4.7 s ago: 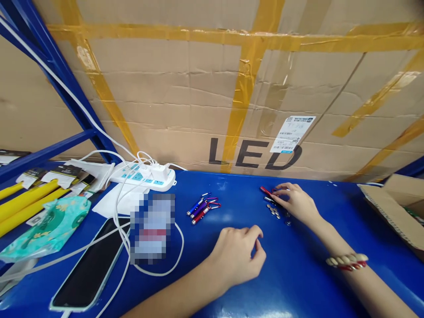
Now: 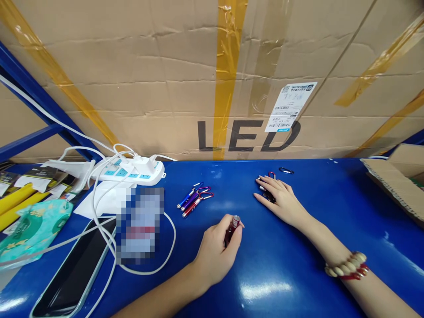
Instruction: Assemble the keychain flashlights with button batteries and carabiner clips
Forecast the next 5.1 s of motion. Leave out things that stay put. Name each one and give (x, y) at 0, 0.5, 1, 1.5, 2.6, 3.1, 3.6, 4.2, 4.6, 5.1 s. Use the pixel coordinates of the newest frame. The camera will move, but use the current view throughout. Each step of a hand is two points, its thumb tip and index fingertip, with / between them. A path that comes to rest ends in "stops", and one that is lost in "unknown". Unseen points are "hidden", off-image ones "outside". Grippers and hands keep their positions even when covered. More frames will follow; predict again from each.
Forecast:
red flashlight body: (232, 228) (232, 229) (226, 223) (219, 215) (221, 217) (222, 218) (228, 223) (231, 224) (233, 227) (228, 222)
silver button battery: hidden hidden (237, 222) (235, 236) (237, 211) (240, 214) (243, 211) (240, 217) hidden hidden
left hand: (239, 227)/(243, 231) (238, 228)/(243, 233) (233, 218)/(237, 227) (228, 212)/(231, 221) (229, 212)/(234, 218) (231, 212)/(235, 221) (237, 219)/(240, 231) (239, 222)/(242, 234) (239, 224)/(245, 232) (237, 219)/(238, 230)
right hand: (256, 194)/(255, 182) (250, 206)/(241, 196) (244, 220)/(234, 210) (236, 241)/(233, 239) (251, 208)/(247, 199) (245, 218)/(239, 216) (249, 213)/(244, 212) (251, 224)/(242, 219) (248, 226)/(241, 224) (250, 210)/(246, 202)

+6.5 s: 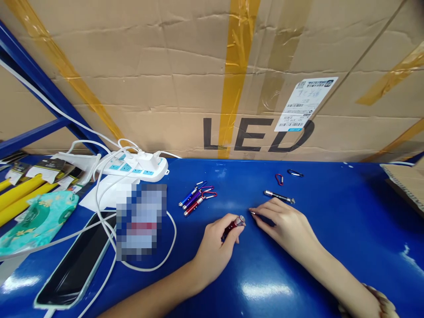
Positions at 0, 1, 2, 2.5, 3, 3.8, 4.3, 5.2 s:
silver button battery: (253, 213) (243, 220) hidden hidden hidden hidden hidden hidden
left hand: (241, 224)/(245, 232) (242, 225)/(245, 235) (238, 222)/(241, 230) (238, 219)/(239, 228) (237, 218)/(239, 229) (240, 220)/(244, 223) (240, 220)/(244, 223) (241, 221)/(246, 226)
right hand: (255, 213)/(250, 212) (252, 225)/(244, 224) (255, 216)/(255, 211) (272, 201)/(271, 196) (272, 208)/(268, 206) (254, 224)/(258, 226) (256, 217)/(253, 217) (250, 216)/(256, 221)

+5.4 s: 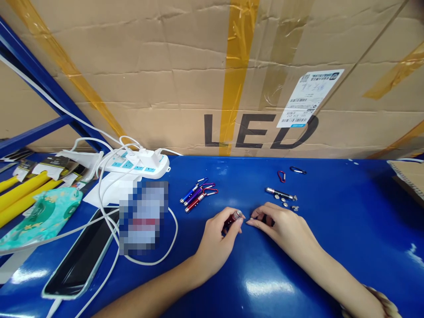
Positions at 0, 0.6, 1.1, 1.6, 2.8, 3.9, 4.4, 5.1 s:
red flashlight body: (231, 221) (231, 220) (232, 219) (236, 221) (236, 221) (242, 221) (249, 230) (247, 230)
small metal end cap: (295, 208) (295, 208) (295, 208) (295, 208) hidden (266, 212) (259, 227) (255, 227)
left hand: (242, 218)/(246, 224) (241, 217)/(246, 223) (241, 216)/(246, 223) (244, 222)/(248, 226) (245, 219)/(249, 228) (247, 222)/(255, 222) (253, 228)/(260, 233) (250, 227)/(256, 227)
right hand: (248, 215)/(253, 220) (253, 215)/(254, 220) (250, 223)/(252, 228) (255, 222)/(245, 220) (276, 194)/(278, 195) (269, 212)/(270, 215) (256, 222)/(262, 229) (251, 231)/(267, 238)

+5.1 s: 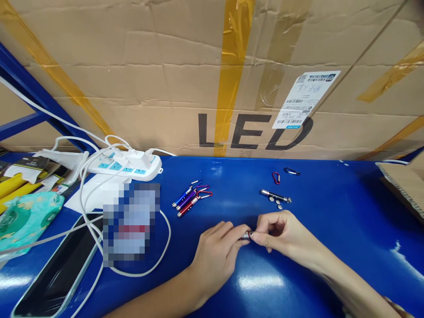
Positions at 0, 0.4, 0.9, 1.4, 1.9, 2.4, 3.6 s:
red flashlight body: (242, 237) (237, 227) (240, 231) (241, 234) (240, 234) stops
small metal end cap: (250, 235) (247, 226) (250, 232) stops
left hand: (246, 234)/(251, 233) (239, 228)/(249, 225) (241, 233)/(250, 236) (242, 234)/(252, 235) (243, 237)/(254, 236) (242, 237)/(249, 231) (242, 232)/(250, 230)
right hand: (246, 239)/(262, 245) (246, 227)/(252, 230) (257, 230)/(253, 236) (251, 236)/(255, 236) (253, 236)/(246, 230) (250, 238)/(256, 241) (251, 229)/(249, 234)

